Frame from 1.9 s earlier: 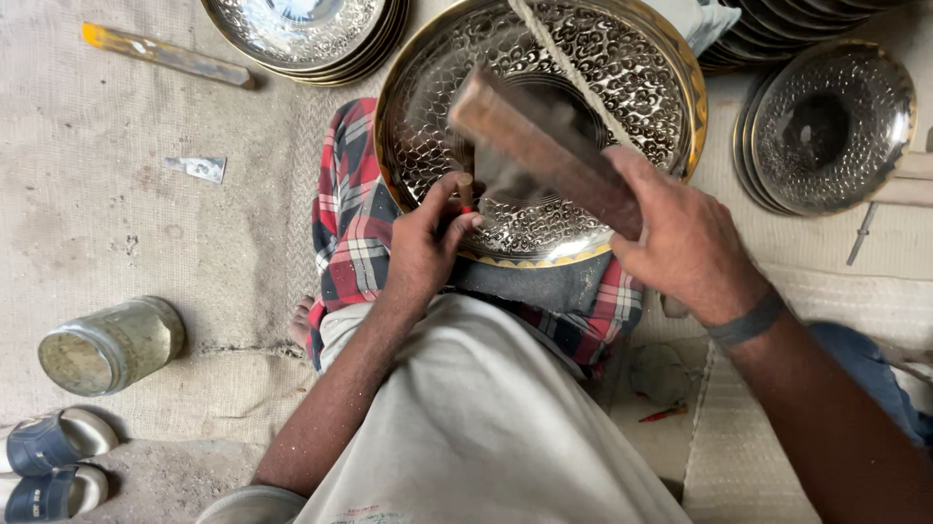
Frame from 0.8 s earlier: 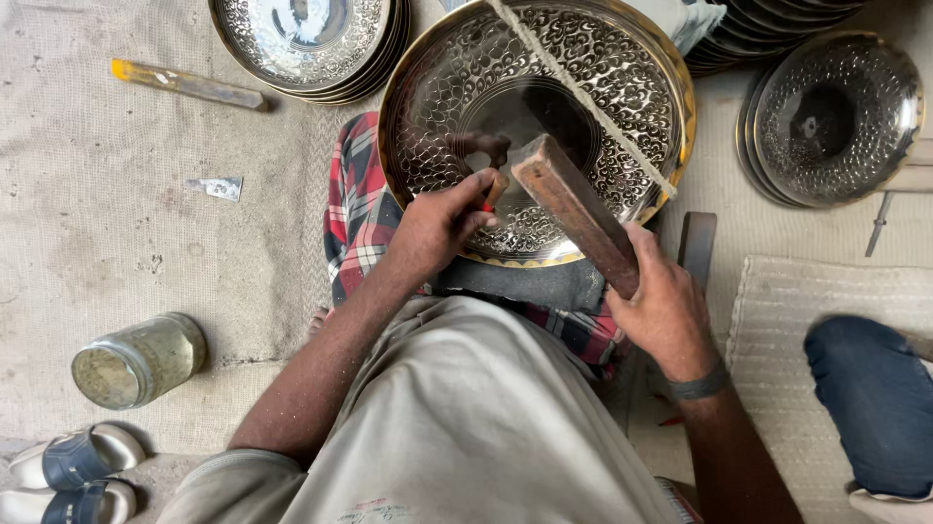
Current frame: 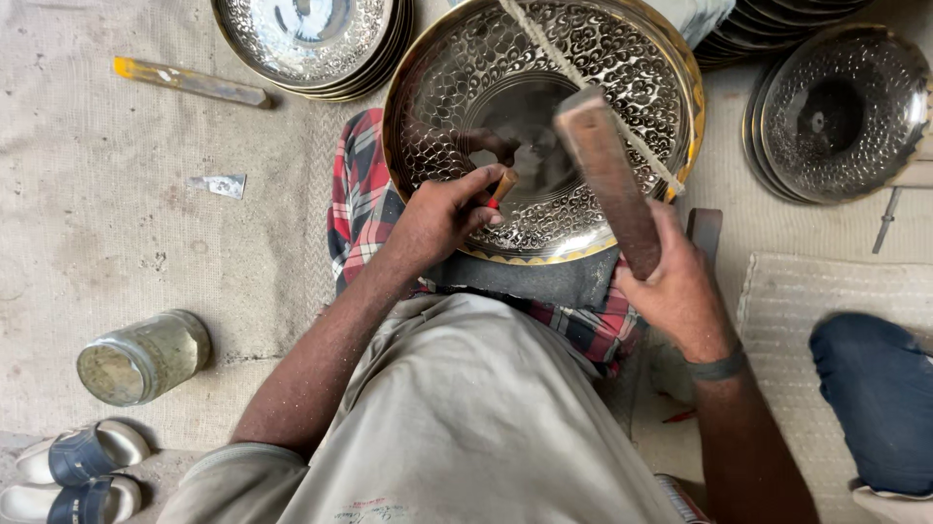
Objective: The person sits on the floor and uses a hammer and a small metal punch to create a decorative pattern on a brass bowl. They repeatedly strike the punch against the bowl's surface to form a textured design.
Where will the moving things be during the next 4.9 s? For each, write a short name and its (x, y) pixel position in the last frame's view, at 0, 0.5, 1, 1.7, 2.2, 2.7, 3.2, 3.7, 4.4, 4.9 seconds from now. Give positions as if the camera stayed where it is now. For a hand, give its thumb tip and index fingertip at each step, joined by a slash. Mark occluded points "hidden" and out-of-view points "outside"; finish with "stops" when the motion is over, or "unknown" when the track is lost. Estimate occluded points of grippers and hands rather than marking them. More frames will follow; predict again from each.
wooden bar mallet: (620, 199) (616, 203) (604, 219) (605, 225) (646, 206) (619, 217) (718, 195) (611, 215) stops
right hand: (622, 277)/(639, 203) (626, 267)/(649, 196) (620, 276)/(644, 204) (614, 275)/(651, 212) (623, 276)/(648, 210) (625, 276)/(654, 208) (634, 265)/(668, 218) (627, 275)/(653, 205) stops

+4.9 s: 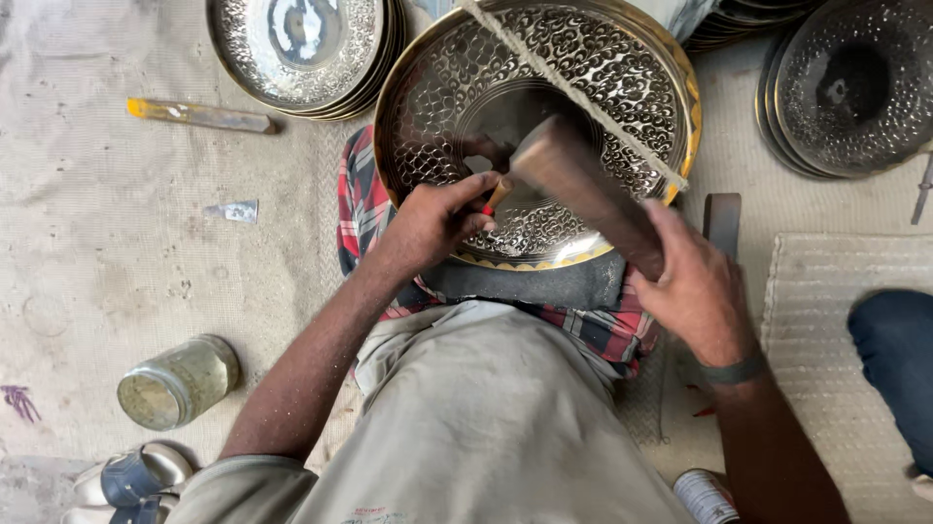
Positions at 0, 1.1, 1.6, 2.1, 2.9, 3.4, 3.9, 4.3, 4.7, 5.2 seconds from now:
wooden bar mallet: (605, 211) (561, 218) (573, 178) (597, 211) (603, 214) (639, 318) (638, 306) (628, 301) stops
small punch with red band: (491, 202) (455, 205) (456, 203) hidden hidden (542, 233) stops
left hand: (494, 222)/(500, 173) (473, 221)/(451, 189) (477, 220)/(454, 190) (477, 220)/(457, 188) (472, 217)/(451, 186) (528, 239)/(568, 217) (536, 250)/(580, 226) (534, 244)/(576, 222) (531, 245)/(575, 224) (528, 246)/(572, 229)
right hand: (625, 266)/(644, 196) (604, 271)/(592, 192) (627, 225)/(608, 148) (623, 238)/(598, 161) (625, 246)/(605, 162) (608, 352)/(647, 315) (615, 342)/(647, 317) (619, 343)/(656, 310) (624, 342)/(665, 305) (612, 344)/(651, 311)

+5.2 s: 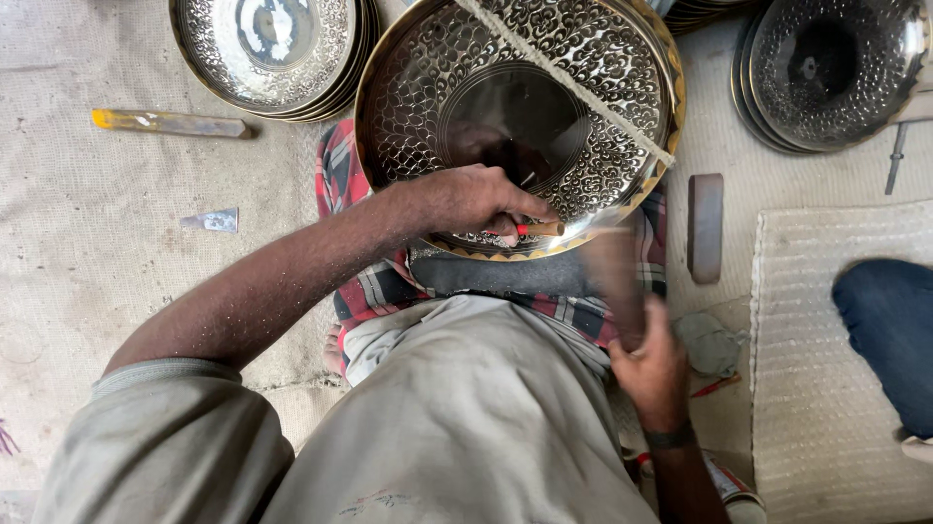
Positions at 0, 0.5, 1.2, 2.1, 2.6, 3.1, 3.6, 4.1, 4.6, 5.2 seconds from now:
wooden bar mallet: (622, 295) (680, 266) (650, 220) (649, 221) (681, 208) (703, 203) (677, 209) (639, 223) (691, 204) (647, 213)
small punch with red band: (532, 230) (519, 153) (545, 169) (546, 165) (548, 165) (547, 167) (547, 169) (547, 172) (544, 170) (539, 174)
left hand: (516, 240)/(559, 219) (526, 183)/(534, 126) (544, 194)/(566, 142) (543, 190)/(572, 139) (541, 195)/(566, 141) (543, 194)/(566, 144) (541, 195)/(572, 147) (538, 192)/(568, 147) (535, 196)/(558, 144) (534, 199)/(560, 152)
right hand: (611, 336)/(646, 298) (631, 314)/(678, 278) (667, 269)/(708, 209) (670, 278)/(715, 219) (662, 265)/(710, 211) (662, 264)/(705, 211) (660, 268)/(702, 217) (660, 275)/(701, 225) (660, 264)/(702, 217) (661, 267)/(698, 214)

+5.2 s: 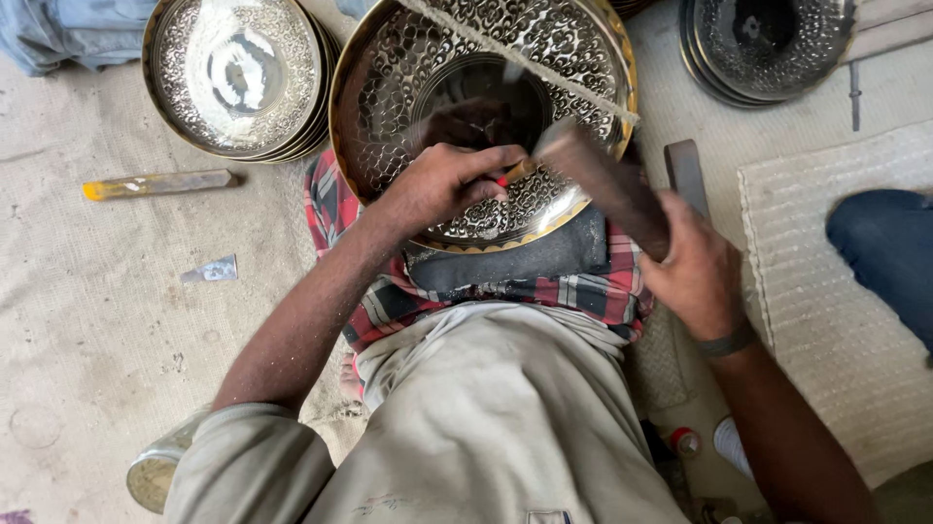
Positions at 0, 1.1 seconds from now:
wooden bar mallet: (618, 196) (630, 181)

